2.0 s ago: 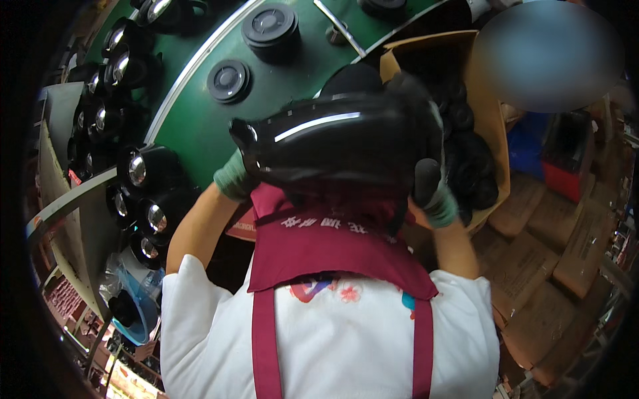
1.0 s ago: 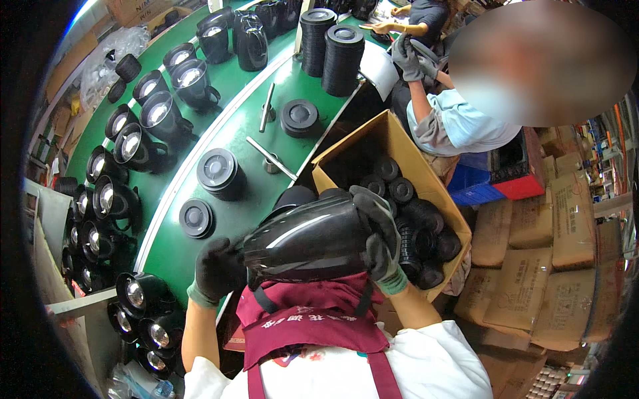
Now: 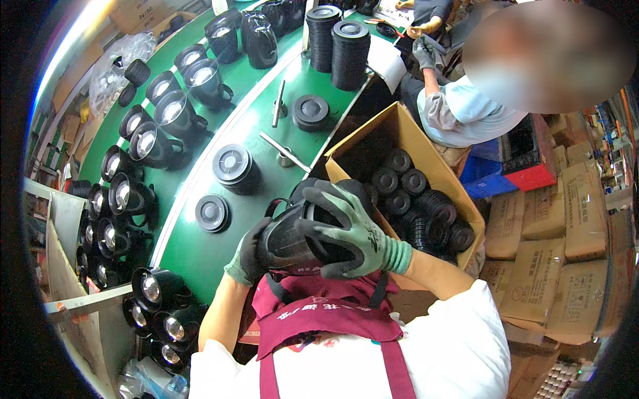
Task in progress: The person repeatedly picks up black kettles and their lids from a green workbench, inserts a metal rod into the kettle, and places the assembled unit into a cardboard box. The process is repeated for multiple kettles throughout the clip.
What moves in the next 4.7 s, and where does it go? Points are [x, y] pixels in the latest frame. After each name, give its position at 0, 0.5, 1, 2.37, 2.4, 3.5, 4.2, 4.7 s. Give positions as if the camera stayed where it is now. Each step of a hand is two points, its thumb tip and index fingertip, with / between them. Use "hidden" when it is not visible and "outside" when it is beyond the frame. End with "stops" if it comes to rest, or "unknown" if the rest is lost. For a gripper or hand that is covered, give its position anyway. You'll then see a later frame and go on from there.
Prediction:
black kettle: [295, 237] [305, 233] [332, 243] [337, 249] [338, 249] [335, 255] [344, 251] [330, 254]
metal T-handle wrench: [285, 153] [285, 153] [285, 153] [338, 218] [341, 217] [326, 232] [332, 214] [314, 223]
round black base cap: [327, 227] [365, 217] [353, 220] [331, 239] [333, 240] [323, 242] hidden hidden
left hand: [267, 225]/[282, 221] [254, 217]/[252, 200] [308, 232]/[299, 220] [332, 216]/[334, 204] [332, 217]/[334, 205] [325, 200]/[315, 182] [339, 236]/[325, 214] [332, 236]/[307, 221]
right hand: [321, 274]/[302, 224] [346, 230]/[347, 195] [376, 219]/[366, 207] [361, 215]/[352, 197] [364, 206]/[353, 190] [324, 199]/[314, 181] [334, 200]/[327, 196] [312, 211]/[315, 206]

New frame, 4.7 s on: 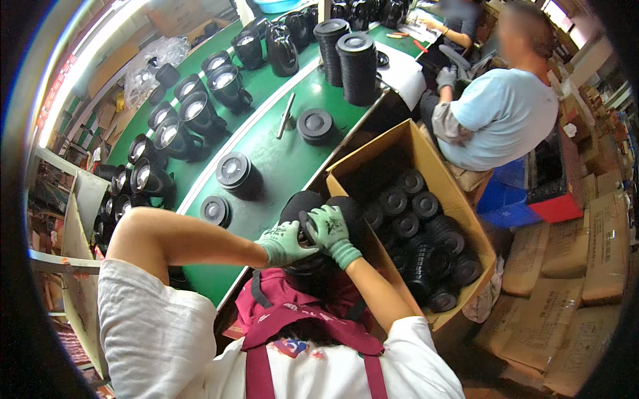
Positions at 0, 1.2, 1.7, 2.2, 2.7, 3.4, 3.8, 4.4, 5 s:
black kettle: [312, 267] [251, 209] [268, 77] [261, 68] [260, 66] [260, 66] [260, 66] hidden hidden
black kettle: [249, 49] [249, 49] [249, 49] [249, 49] [263, 40] [289, 126] [271, 250] [266, 277] [246, 269]
metal T-handle wrench: [305, 235] [290, 157] stops
left hand: [316, 251]/[297, 232] [211, 208]/[215, 199] [219, 153]/[219, 146] [227, 181]/[228, 164] [228, 179]/[229, 163] [217, 157]/[213, 142] [232, 253]/[234, 216] [245, 289]/[254, 273] [253, 286]/[246, 265]
right hand: [303, 223]/[309, 219] [298, 166]/[307, 148] [298, 86]/[300, 83] [264, 67]/[292, 57] [263, 47]/[262, 40] [322, 122]/[327, 110] [302, 248]/[305, 236] [292, 273]/[292, 246] [237, 191]/[232, 157]

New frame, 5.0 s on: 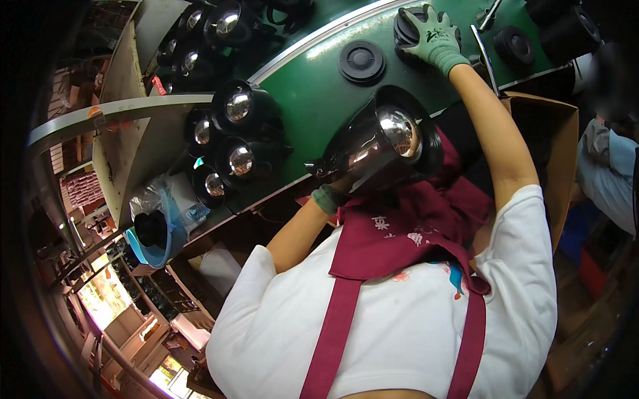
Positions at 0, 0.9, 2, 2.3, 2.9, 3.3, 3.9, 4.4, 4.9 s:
black kettle: [374, 145] [418, 145] [440, 157] [436, 155] [448, 176] [450, 181] [475, 184] [468, 185] [464, 186]
round black base cap: [417, 28] [498, 164] [514, 188] [514, 179] [513, 205] [506, 206] [539, 213] [489, 172] [482, 172]
left hand: [383, 172]/[383, 142] [379, 160]/[388, 134] [400, 151]/[414, 138] [388, 149]/[398, 129] [423, 145]/[435, 126] [436, 151]/[447, 132] [428, 163]/[446, 135] [458, 198]/[488, 159] [468, 203]/[483, 155]
right hand: [401, 51]/[409, 12] [471, 200]/[500, 140] [503, 206]/[519, 151] [520, 191]/[519, 144] [512, 188]/[510, 159] [503, 190]/[505, 163] [542, 210]/[544, 171] [512, 176]/[510, 162] [479, 71]/[502, 64]

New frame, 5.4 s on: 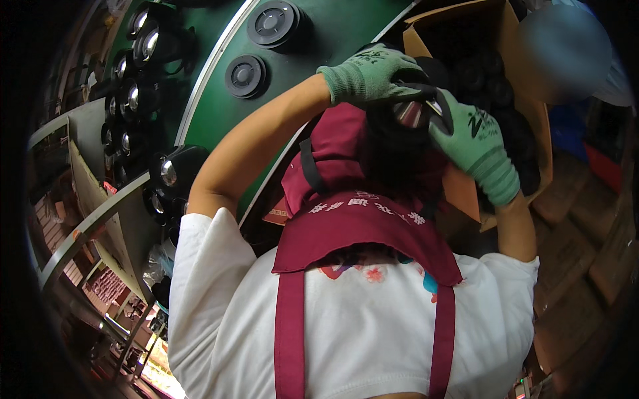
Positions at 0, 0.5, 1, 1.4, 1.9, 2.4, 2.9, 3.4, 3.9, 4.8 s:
black kettle: [401, 135] [402, 145] [389, 156] [387, 151] [394, 157] [404, 159] [377, 160] [401, 130] [279, 92] outside
metal T-handle wrench: [414, 105] [414, 106] [393, 116] [385, 112] [400, 117] [399, 119] [399, 131] [487, 48] [337, 15] [325, 12]
round black base cap: [401, 120] hidden hidden hidden hidden hidden [382, 145] [406, 113] hidden hidden
left hand: [420, 98]/[420, 80] [399, 101]/[401, 91] [416, 75]/[414, 47] [403, 106]/[386, 104] [387, 139]/[390, 103] [388, 154]/[394, 113] [366, 138]/[413, 130] [398, 121]/[409, 64] [265, 125]/[237, 94] [277, 28]/[257, 5]
right hand: [434, 119]/[434, 98] [476, 89]/[459, 70] [397, 109]/[397, 79] [385, 73]/[387, 64] [412, 115]/[418, 103] [409, 141]/[420, 141] [384, 148]/[383, 154] [472, 70]/[468, 80] [331, 29]/[334, 30] outside

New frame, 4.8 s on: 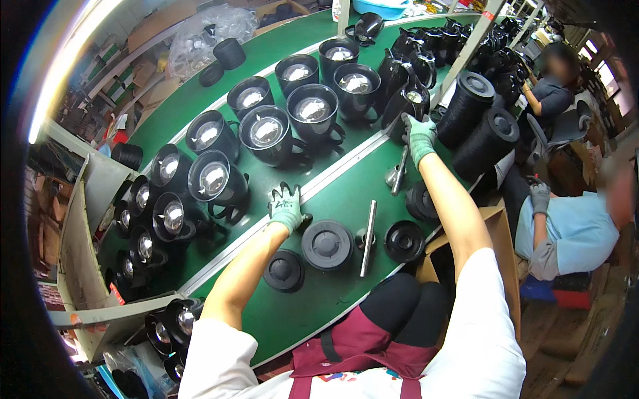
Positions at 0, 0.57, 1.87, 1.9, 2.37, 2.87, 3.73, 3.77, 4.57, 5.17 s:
black kettle: [406, 108] [388, 79] hidden hidden hidden hidden hidden hidden hidden hidden
black kettle: [356, 90] [351, 91] [350, 376] [344, 375] [313, 331] [311, 319] [309, 312] [309, 311] [295, 311] [329, 355]
round black base cap: [404, 241] [404, 241] [404, 241] [404, 241] [405, 232] [396, 261] stops
round black base cap: [423, 201] [423, 201] [423, 201] [423, 201] [423, 201] [423, 201] [421, 197] [420, 199] [330, 230] [384, 352]
left hand: [310, 219]/[298, 186] [306, 226]/[294, 191] [310, 370]/[318, 353] [310, 366]/[319, 351] [308, 351]/[315, 337] [318, 344]/[324, 328] [315, 338]/[321, 318] [311, 340]/[319, 319] [303, 344]/[301, 325] [312, 347]/[319, 325]
right hand: [405, 117]/[412, 117] [361, 91]/[376, 61] [414, 384]/[406, 367] [406, 383]/[399, 367] [401, 242]/[405, 228] [419, 235]/[417, 231] [422, 198]/[431, 170] [420, 203]/[428, 175] [323, 245]/[322, 205] [372, 378]/[384, 335]

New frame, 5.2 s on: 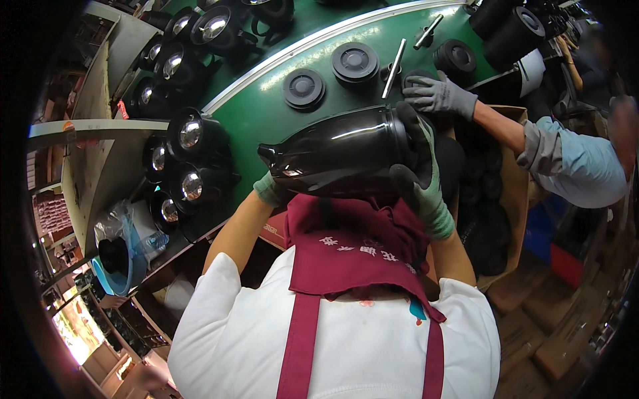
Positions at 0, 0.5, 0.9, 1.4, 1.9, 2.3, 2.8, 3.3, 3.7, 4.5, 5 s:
black kettle: [337, 155] [338, 181] [344, 155] [362, 175] [350, 164] [357, 164] [354, 169] [370, 168] [365, 171] [420, 180] [441, 203]
round black base cap: [402, 142] [394, 170] [418, 150] [422, 155] [427, 161] [433, 164] [439, 171] [451, 171] [447, 179] [490, 184] hidden
left hand: [317, 165]/[328, 145] [320, 182]/[331, 165] [309, 154]/[321, 141] [315, 161]/[325, 136] [306, 161]/[310, 134] [321, 171]/[330, 148] [300, 157]/[307, 140] [321, 161]/[331, 145] [303, 150]/[318, 141] [387, 183]/[396, 144] [412, 240]/[429, 220]
right hand: [385, 174]/[405, 111] [384, 211]/[399, 128] [422, 148]/[415, 114] [439, 164]/[438, 128] [429, 156]/[421, 120] [435, 168]/[430, 122] [422, 183]/[432, 147] [434, 178]/[443, 130] [456, 159]/[446, 123] [463, 191]/[482, 169] [457, 192]/[478, 179]

